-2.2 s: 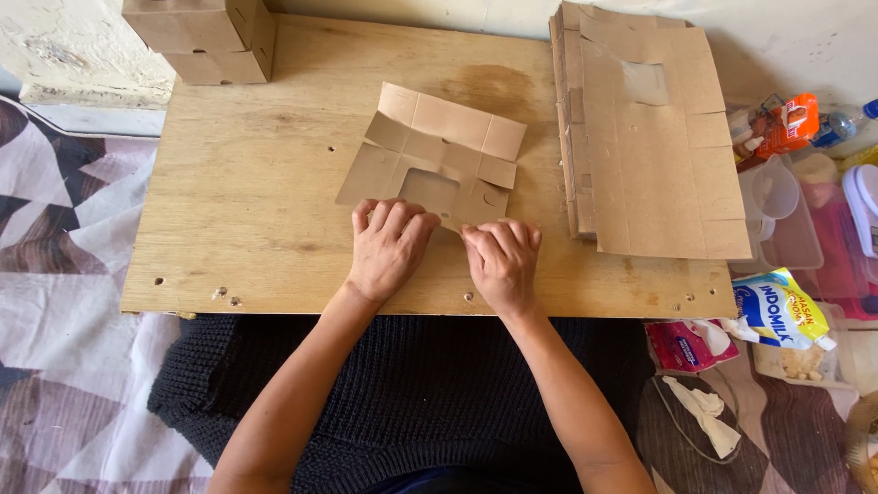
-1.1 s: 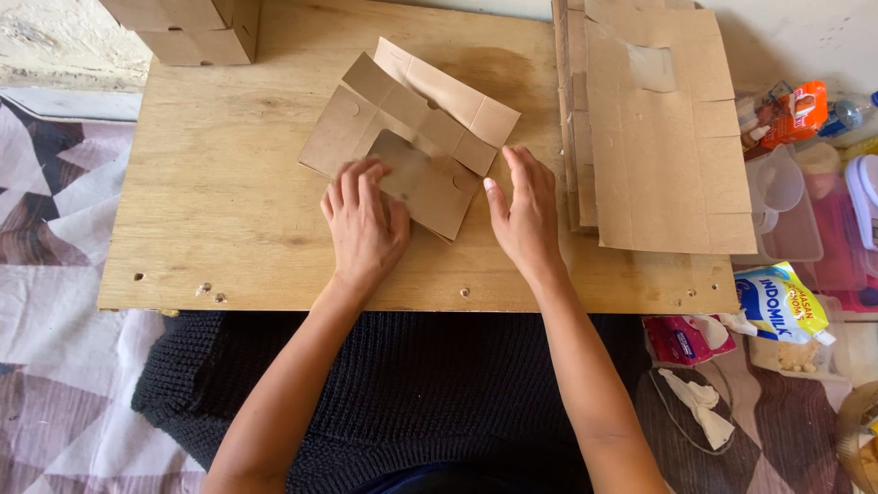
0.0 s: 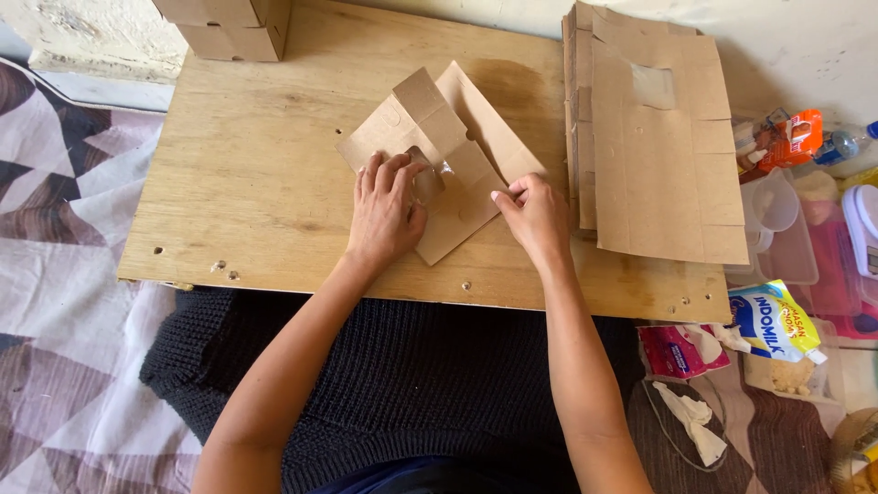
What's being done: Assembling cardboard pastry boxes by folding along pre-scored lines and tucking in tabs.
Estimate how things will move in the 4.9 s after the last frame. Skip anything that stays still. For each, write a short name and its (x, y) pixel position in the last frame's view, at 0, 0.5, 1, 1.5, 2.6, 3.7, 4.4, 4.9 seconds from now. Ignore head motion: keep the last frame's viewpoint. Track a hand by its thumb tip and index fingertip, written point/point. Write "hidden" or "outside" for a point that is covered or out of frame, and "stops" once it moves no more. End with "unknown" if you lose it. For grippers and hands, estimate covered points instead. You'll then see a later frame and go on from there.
brown cardboard pastry box blank with window: (442, 165) (457, 169) (404, 187) (398, 193) (376, 193) stops
left hand: (416, 209)/(420, 166) (471, 268)/(402, 190) (322, 238)/(234, 224) (422, 284)/(418, 248) (382, 273)/(378, 253) (490, 259)/(494, 237) stops
right hand: (495, 201)/(509, 196) (453, 233)/(456, 239) (463, 236)/(469, 222) (524, 247)/(524, 221) (502, 237)/(496, 230) (478, 165)/(509, 122) (505, 188)/(499, 184) (493, 192)/(492, 183)

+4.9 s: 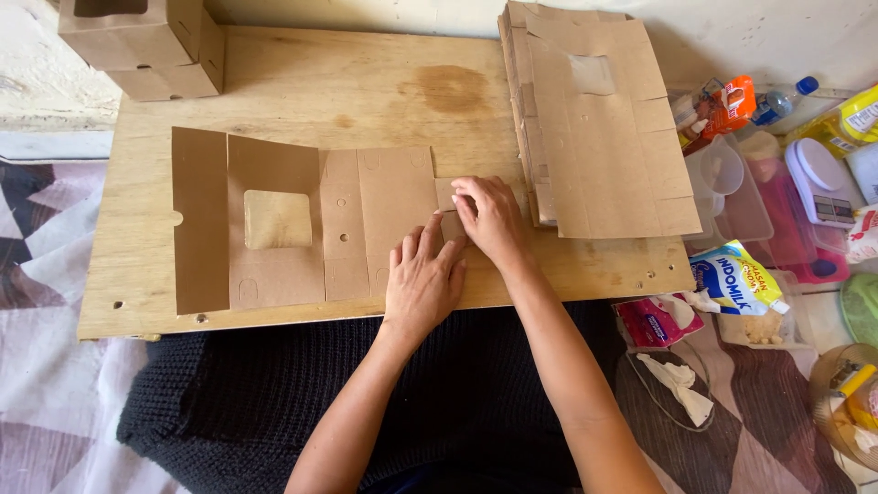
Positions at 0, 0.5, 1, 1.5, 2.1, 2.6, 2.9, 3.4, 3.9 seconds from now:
left hand: (461, 266)/(459, 243) (460, 252)/(455, 243) (452, 252)/(452, 242) (451, 255)/(452, 229) (455, 247)/(455, 227) (451, 245)/(454, 227) stops
right hand: (456, 198)/(454, 189) (455, 200)/(455, 192) (453, 202)/(453, 195) (457, 202)/(455, 198) (458, 201)/(457, 197) (458, 202)/(455, 197) (454, 203)/(455, 201) (423, 154)/(425, 140) (413, 168)/(423, 154)

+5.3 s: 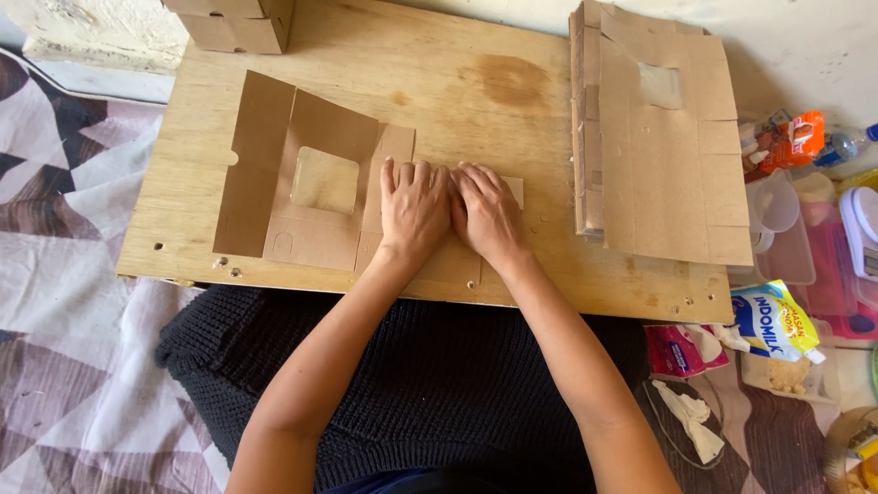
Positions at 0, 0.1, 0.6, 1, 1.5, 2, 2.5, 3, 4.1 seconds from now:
right hand: (452, 191)/(452, 175) (453, 191)/(452, 174) (450, 189)/(451, 177) (450, 189)/(455, 176) (462, 190)/(458, 176) (461, 181)/(456, 175) (458, 183)/(451, 174) (446, 195)/(449, 189) (469, 226)/(462, 223)

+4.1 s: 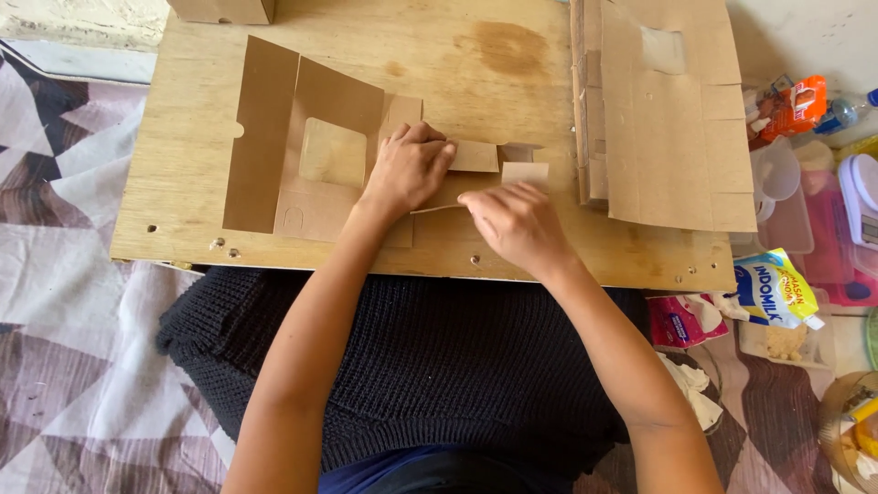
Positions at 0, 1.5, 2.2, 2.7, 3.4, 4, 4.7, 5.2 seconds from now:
brown cardboard pastry box blank with window: (388, 167) (390, 169) (389, 172) (392, 171) (392, 172) (394, 173) (398, 170) (417, 173)
left hand: (451, 152)/(449, 154) (449, 176)/(452, 157) (451, 167)/(447, 153) (454, 174)/(449, 153) (456, 139)/(448, 130) (447, 140)/(447, 129) (466, 178)/(452, 145) (423, 194)/(419, 166)
right hand: (475, 202)/(468, 199) (474, 189)/(469, 157) (462, 177)/(473, 150) (467, 172)/(469, 155) (476, 167)/(473, 153) (482, 143)/(477, 143) (469, 154)/(480, 151) (488, 156)/(496, 148)

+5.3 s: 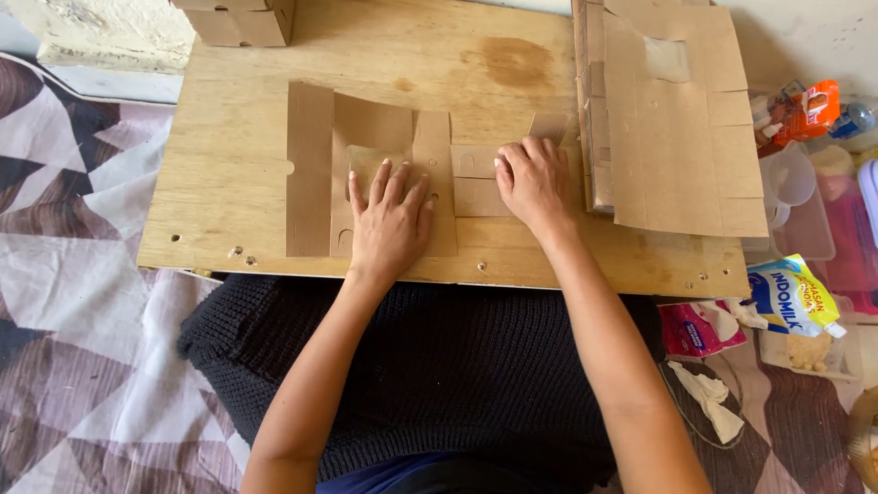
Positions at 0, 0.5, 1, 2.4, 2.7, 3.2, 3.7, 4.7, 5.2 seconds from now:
brown cardboard pastry box blank with window: (428, 181) (431, 178) (432, 179) (436, 195) (436, 194) (436, 199) (436, 196) (443, 203) (444, 201)
left hand: (428, 205)/(424, 179) (431, 207)/(427, 181) (428, 208)/(424, 183) (435, 213)/(425, 176) (435, 217)/(432, 185) (435, 223)/(433, 192) (422, 228)/(434, 194) (418, 231)/(440, 201) (419, 222)/(441, 200)
right hand: (500, 161)/(504, 154) (441, 140)/(446, 102) (437, 145)/(443, 114) (446, 199)/(435, 182) (452, 220)/(443, 210) (451, 283)/(446, 275) (462, 278)/(448, 257) (464, 271)/(451, 258) (459, 250)/(450, 240)

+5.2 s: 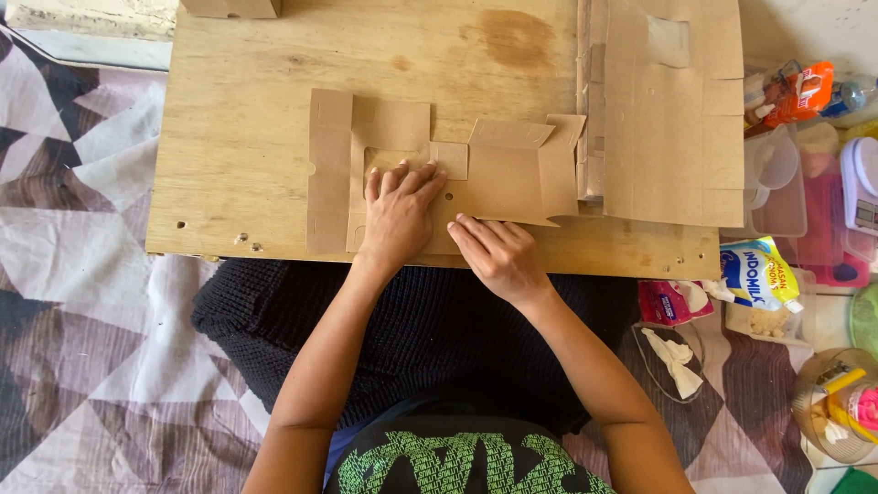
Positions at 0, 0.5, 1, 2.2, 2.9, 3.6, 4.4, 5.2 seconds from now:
left hand: (420, 202)/(442, 178) (423, 201)/(445, 178) (423, 200)/(445, 179) (435, 210)/(434, 149) (433, 204)/(446, 159) (372, 96)/(371, 97) (380, 134)/(389, 112) (390, 141)/(390, 137)
right hand: (461, 233)/(453, 223) (447, 248)/(439, 239) (453, 253)/(449, 247) (462, 197)/(470, 161) (450, 195)/(450, 165) (434, 199)/(391, 178) (433, 196)/(391, 175) (434, 192)/(389, 171)

